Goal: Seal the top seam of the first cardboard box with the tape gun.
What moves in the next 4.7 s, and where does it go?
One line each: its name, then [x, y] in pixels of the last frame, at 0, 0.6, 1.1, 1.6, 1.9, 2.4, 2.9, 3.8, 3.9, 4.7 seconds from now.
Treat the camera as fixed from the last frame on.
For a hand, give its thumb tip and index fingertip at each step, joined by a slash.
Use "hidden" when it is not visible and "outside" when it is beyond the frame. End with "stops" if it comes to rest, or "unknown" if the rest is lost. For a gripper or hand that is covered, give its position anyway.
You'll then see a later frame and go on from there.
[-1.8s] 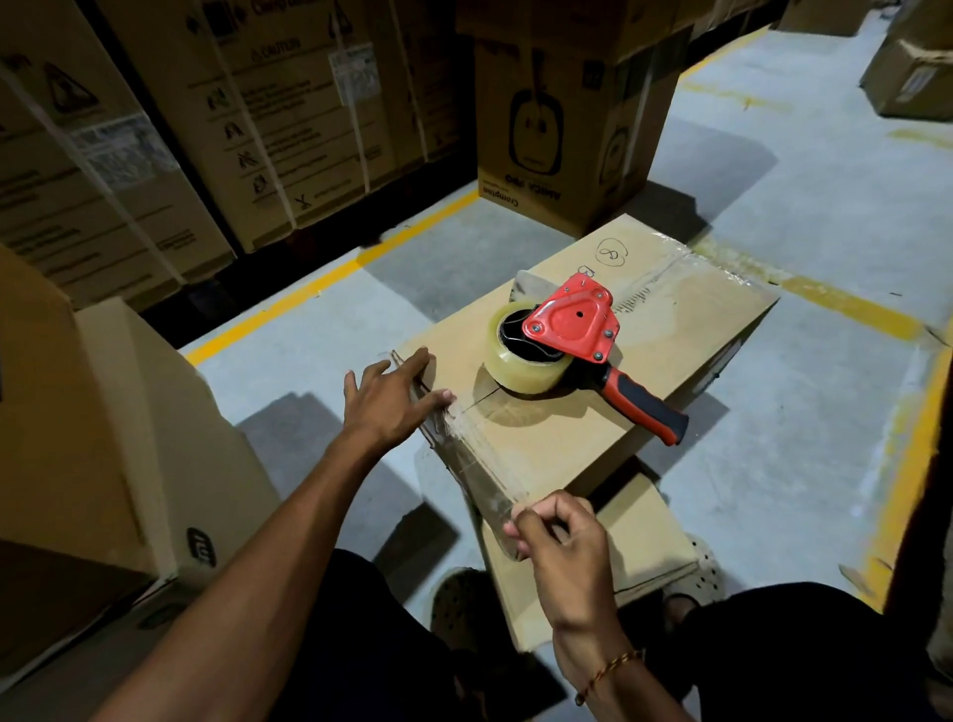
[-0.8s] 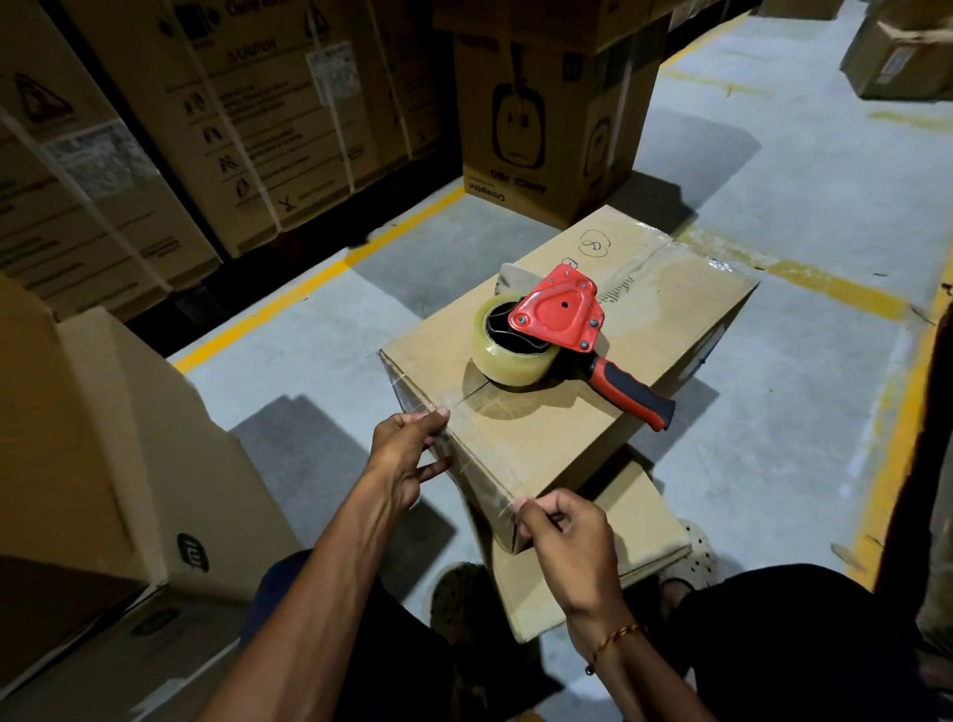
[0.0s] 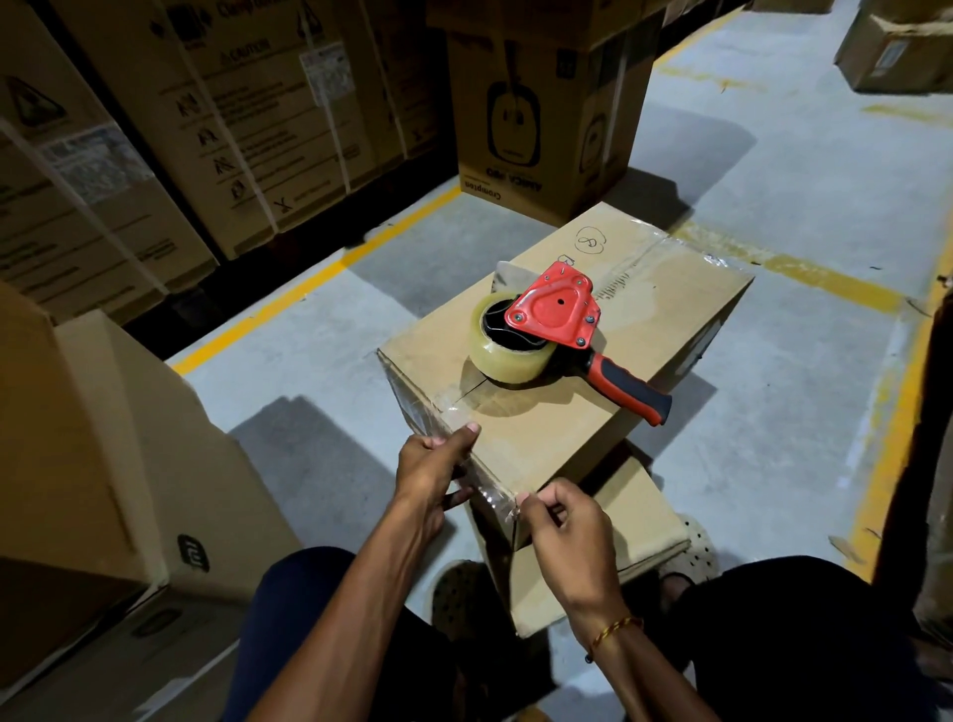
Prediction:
left hand: [476, 421]/[445, 442] [506, 454]/[479, 482] [520, 485]/[498, 495] [523, 481]/[503, 492] [524, 485]/[503, 497] [528, 483]/[497, 498] [520, 512]/[515, 513] [517, 523]/[506, 520] [518, 520]/[501, 518] [411, 385]/[415, 407]
right hand: [522, 496]/[539, 526] [512, 502]/[539, 522] [537, 499]/[528, 504] [541, 490]/[535, 505] [539, 492]/[538, 507] [534, 496]/[550, 497] [519, 483]/[518, 485] [499, 491]/[511, 480] [498, 492]/[512, 480] [450, 432]/[455, 427]

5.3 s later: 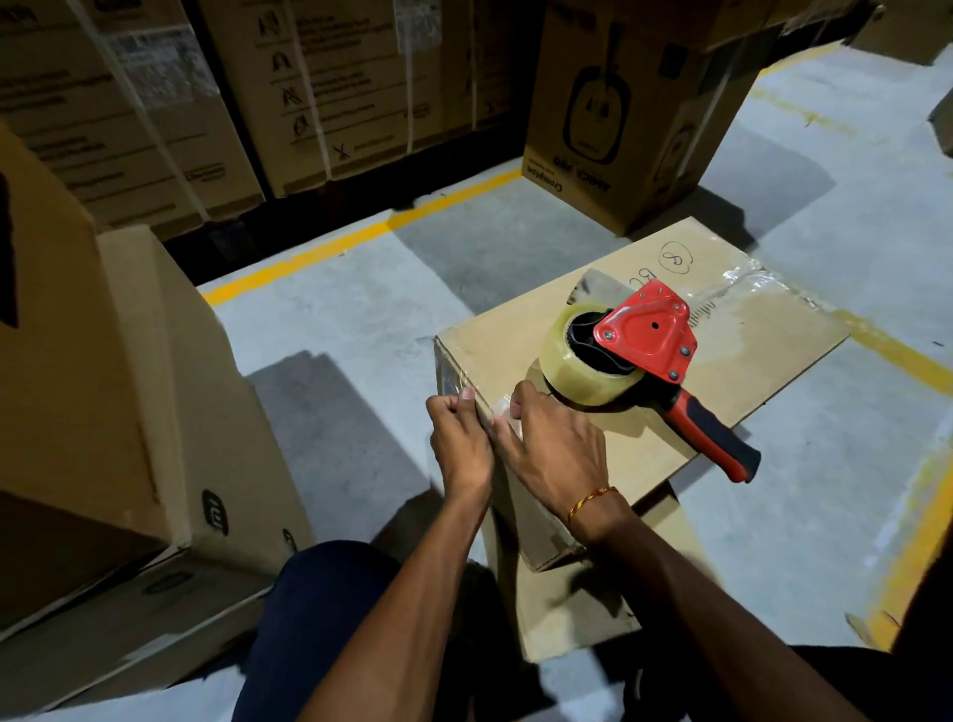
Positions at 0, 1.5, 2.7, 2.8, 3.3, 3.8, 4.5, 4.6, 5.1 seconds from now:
red tape gun with clear tape roll: [633, 359] [633, 359] [633, 359] [633, 359] [633, 359] [602, 348] [669, 363] [672, 358] [706, 363]
left hand: [462, 390]/[466, 412] [456, 325]/[457, 338] [568, 464]/[542, 398] [593, 514]/[556, 425] [620, 537]/[557, 435] [545, 509]/[539, 434] [554, 394]/[533, 355] [556, 376]/[531, 339] [518, 303]/[479, 276]
right hand: [493, 416]/[516, 410] [507, 429]/[528, 397] [590, 535]/[572, 485] [598, 529]/[575, 482] [662, 482]/[657, 459] [637, 444]/[668, 407] [656, 445]/[684, 451] [656, 445]/[665, 451] [657, 402]/[642, 418]

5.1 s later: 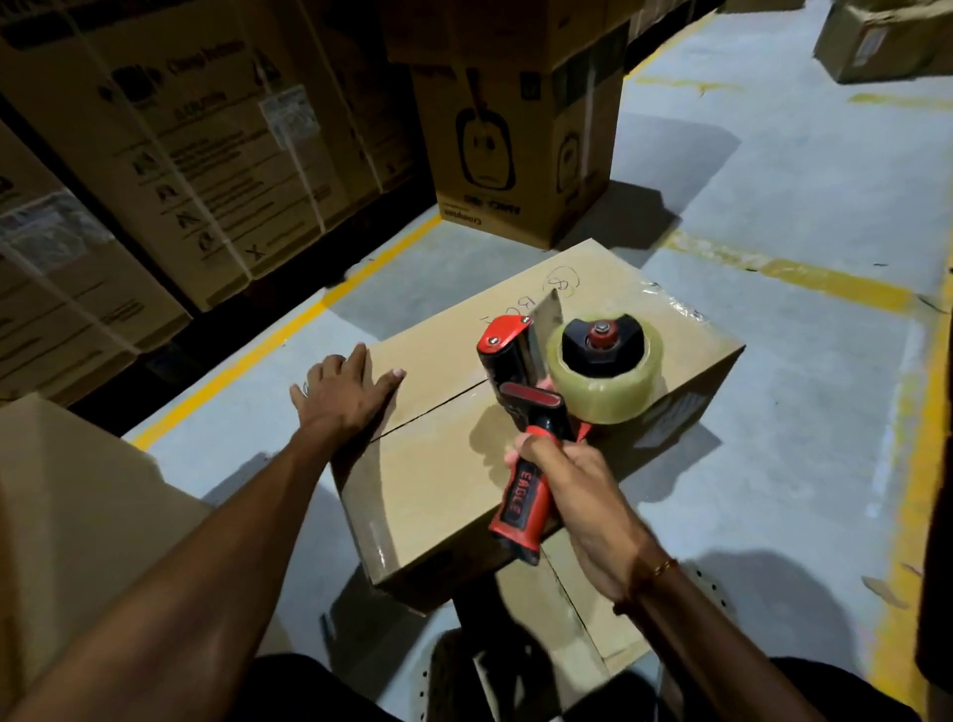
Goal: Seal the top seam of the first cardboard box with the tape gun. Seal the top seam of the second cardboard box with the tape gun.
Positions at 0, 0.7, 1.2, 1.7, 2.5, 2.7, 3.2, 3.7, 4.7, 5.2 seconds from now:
red tape gun with clear tape roll: [563, 390] [603, 394] [544, 402] [714, 319] [842, 396] [819, 399] [814, 394] [709, 410] [665, 511] [623, 469]
cardboard box marked '8 BOX': [529, 402] [513, 416] [507, 417] [620, 367] [745, 429] [732, 422] [735, 431] [754, 430] stops
left hand: [397, 369]/[362, 351] [421, 435]/[390, 455] [431, 445]/[424, 406] [570, 383]/[552, 340] [707, 439]/[695, 402] [697, 439]/[681, 405] [704, 461]/[674, 428] [640, 370]/[648, 392] [533, 468]/[535, 482] [536, 498]/[534, 491]
right hand: [517, 447]/[510, 466] [581, 457]/[588, 483] [552, 494]/[565, 479] [721, 419]/[737, 412] [840, 461]/[849, 462] [822, 460]/[824, 454] [804, 452]/[816, 443] [719, 473]/[711, 486] [635, 599]/[648, 610] [640, 591]/[650, 596]

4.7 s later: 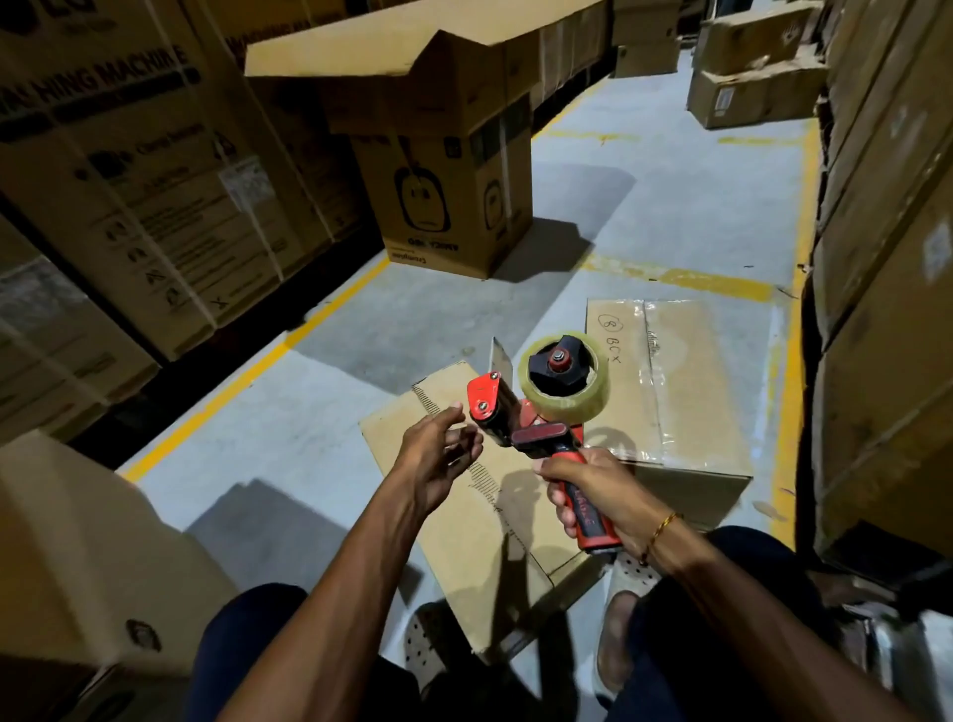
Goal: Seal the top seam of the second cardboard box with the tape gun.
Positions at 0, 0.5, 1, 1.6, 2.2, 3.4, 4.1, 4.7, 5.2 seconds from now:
red tape gun with clear tape roll: [546, 414] [524, 400] [477, 412] [479, 395] [462, 364] [460, 419] [438, 458] [445, 452] [439, 458]
left hand: [464, 409]/[468, 421] [469, 431]/[468, 426] [441, 445]/[446, 437] [407, 411]/[407, 404] [401, 384]/[401, 382] [395, 419]/[400, 416] [393, 422]/[397, 423] stops
right hand: [533, 471]/[542, 477] [536, 467]/[545, 472] [500, 470]/[527, 445] [494, 438]/[502, 404] [468, 386]/[469, 369] [459, 451]/[464, 422] [445, 492]/[450, 451] [452, 498]/[452, 449] [450, 502]/[443, 459]

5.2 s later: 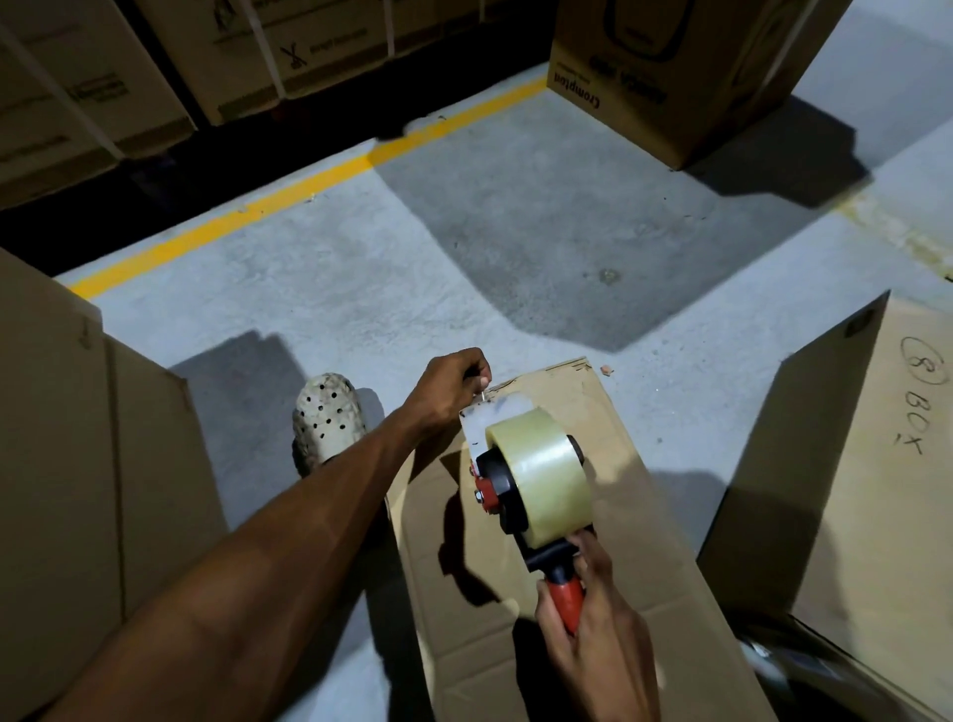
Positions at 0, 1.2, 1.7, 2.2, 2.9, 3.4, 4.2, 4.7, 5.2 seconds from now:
red tape gun with clear tape roll: [533, 496] [531, 501] [530, 500] [526, 487] [584, 598] [596, 597] [573, 596] stops
left hand: [472, 382]/[480, 387] [493, 414]/[490, 411] [471, 432]/[463, 425] [492, 445]/[504, 368] [512, 424]/[500, 372] [515, 473]/[506, 405] [507, 479]/[503, 410] [480, 512]/[502, 458] [493, 451]/[484, 416]
right hand: [526, 596]/[554, 548] [528, 603]/[563, 532] [534, 589]/[571, 526] [532, 601]/[554, 532] outside/[617, 642] outside/[637, 643] outside/[617, 622] [605, 720]/[621, 629] [611, 718]/[621, 630]

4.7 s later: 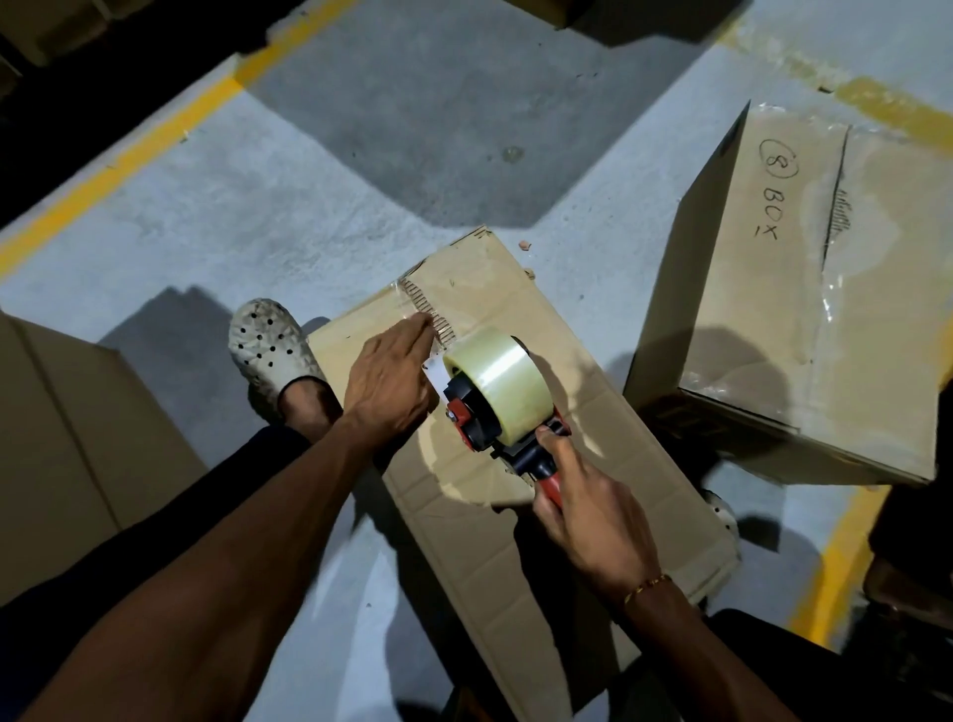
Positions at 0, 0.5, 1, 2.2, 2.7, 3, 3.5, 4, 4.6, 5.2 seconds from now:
red tape gun with clear tape roll: [502, 408] [500, 408] [490, 398] [524, 462] [497, 387] [505, 377] [505, 383] [505, 385] [551, 458] [547, 462]
left hand: [415, 375]/[426, 329] [416, 323]/[402, 296] [451, 395]/[452, 351] [475, 449]/[455, 425] [458, 389]/[446, 367] [454, 378]/[453, 342] [463, 381]/[463, 342] [445, 377]/[443, 334] [458, 364]/[456, 322] [504, 456]/[479, 434]
right hand: [534, 485]/[536, 420] [539, 483]/[537, 422] [533, 480]/[528, 417] [567, 540]/[568, 472] [552, 464]/[543, 400] [548, 465]/[549, 395] [550, 466]/[547, 394] [555, 468]/[546, 404] [593, 548]/[591, 471] [593, 552]/[598, 472]

